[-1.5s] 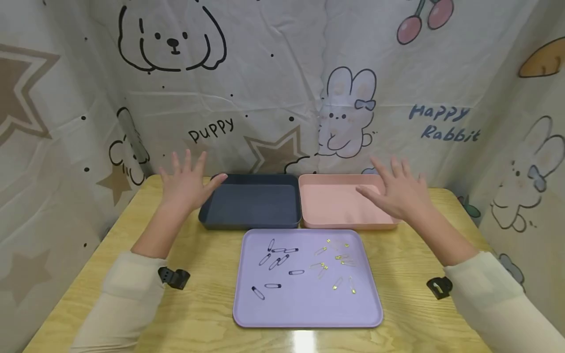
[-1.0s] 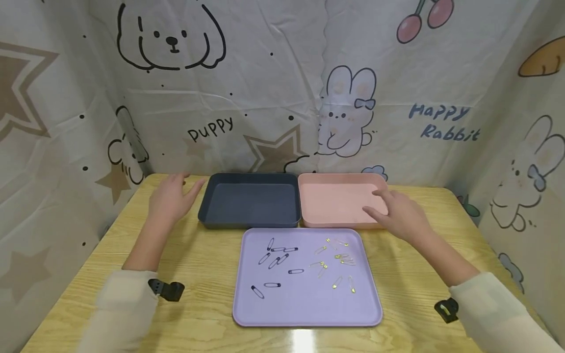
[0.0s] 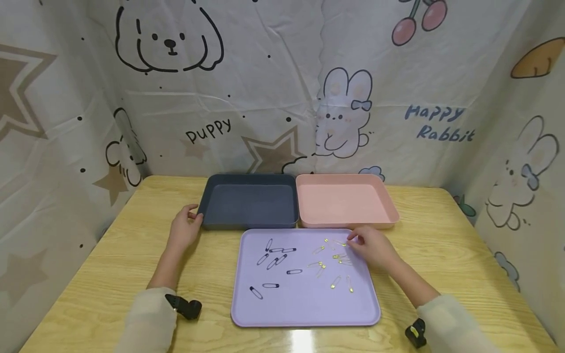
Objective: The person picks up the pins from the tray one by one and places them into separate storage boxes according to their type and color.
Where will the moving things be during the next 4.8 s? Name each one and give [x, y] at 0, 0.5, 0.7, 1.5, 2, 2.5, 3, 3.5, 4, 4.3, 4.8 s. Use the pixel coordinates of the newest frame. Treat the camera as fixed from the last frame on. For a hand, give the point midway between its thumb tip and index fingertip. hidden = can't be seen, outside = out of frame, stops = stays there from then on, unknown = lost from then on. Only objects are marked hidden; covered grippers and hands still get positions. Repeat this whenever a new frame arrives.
gold safety pin: [342, 244] [340, 244] [340, 244] [324, 227] [294, 215] [271, 205] [258, 209] [253, 213] [255, 222] stops
right hand: [347, 240] [342, 243] [342, 242] [327, 228] [302, 217] [276, 208] [263, 211] [260, 214] [261, 208] [264, 205] [274, 206]

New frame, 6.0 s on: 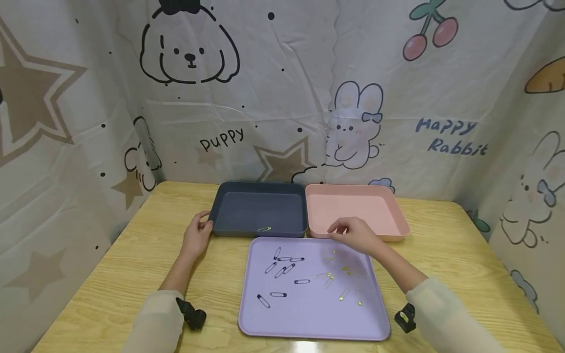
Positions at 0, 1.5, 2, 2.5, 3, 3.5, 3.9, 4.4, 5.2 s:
gold safety pin: [358, 297] [359, 297] [355, 294] [355, 293] [350, 281] [339, 264] [327, 253] [310, 233] [286, 220]
right hand: [327, 233] [357, 297] [360, 296] [361, 292] [355, 276] [345, 261] [333, 250] [318, 238] [292, 224]

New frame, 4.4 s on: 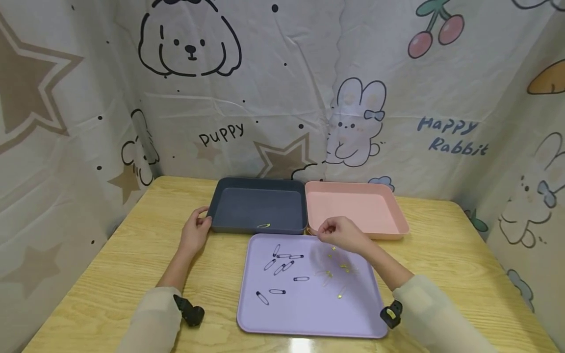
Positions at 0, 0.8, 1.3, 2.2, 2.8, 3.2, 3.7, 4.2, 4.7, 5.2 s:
gold safety pin: [311, 230] [286, 217] [274, 215] [268, 215] stops
right hand: [318, 236] [292, 221] [279, 218] [272, 217] [275, 212] [281, 210] [293, 214] [309, 222] [329, 235] [341, 248]

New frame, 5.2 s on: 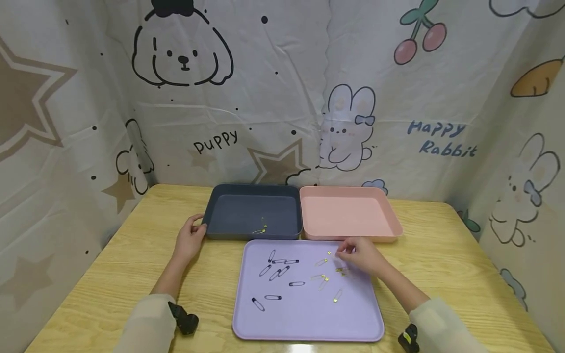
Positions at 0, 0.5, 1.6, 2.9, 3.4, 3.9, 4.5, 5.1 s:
gold safety pin: [332, 256] [332, 257] [326, 245] [293, 226] [277, 221] [263, 218] [255, 220] [253, 223]
right hand: [336, 251] [335, 258] [329, 246] [299, 229] [283, 223] [270, 220] [260, 221] [257, 224]

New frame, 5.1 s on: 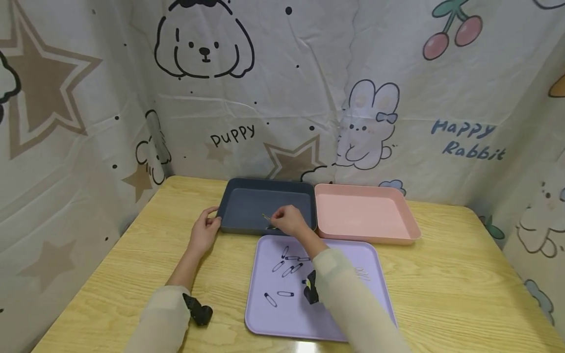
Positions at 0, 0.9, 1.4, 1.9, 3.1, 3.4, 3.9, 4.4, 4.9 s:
gold safety pin: [335, 262] [335, 262] [335, 262] [335, 262] [335, 262] [335, 261] [332, 259] [330, 254] [316, 234]
right hand: [272, 220] [274, 214] [279, 218] [291, 222] [339, 254] [341, 257] [339, 258] [337, 253] [324, 238]

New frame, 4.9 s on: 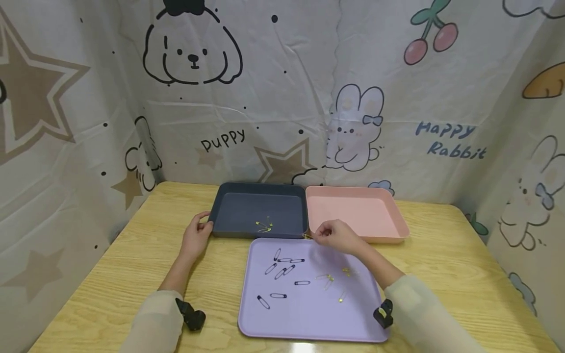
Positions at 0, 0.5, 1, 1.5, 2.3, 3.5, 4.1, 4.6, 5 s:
gold safety pin: [306, 235] [292, 222] [280, 214] [276, 211] [274, 219] stops
right hand: [315, 238] [297, 224] [287, 217] [282, 213] [279, 215] [294, 216] [315, 227] [326, 245] [332, 259]

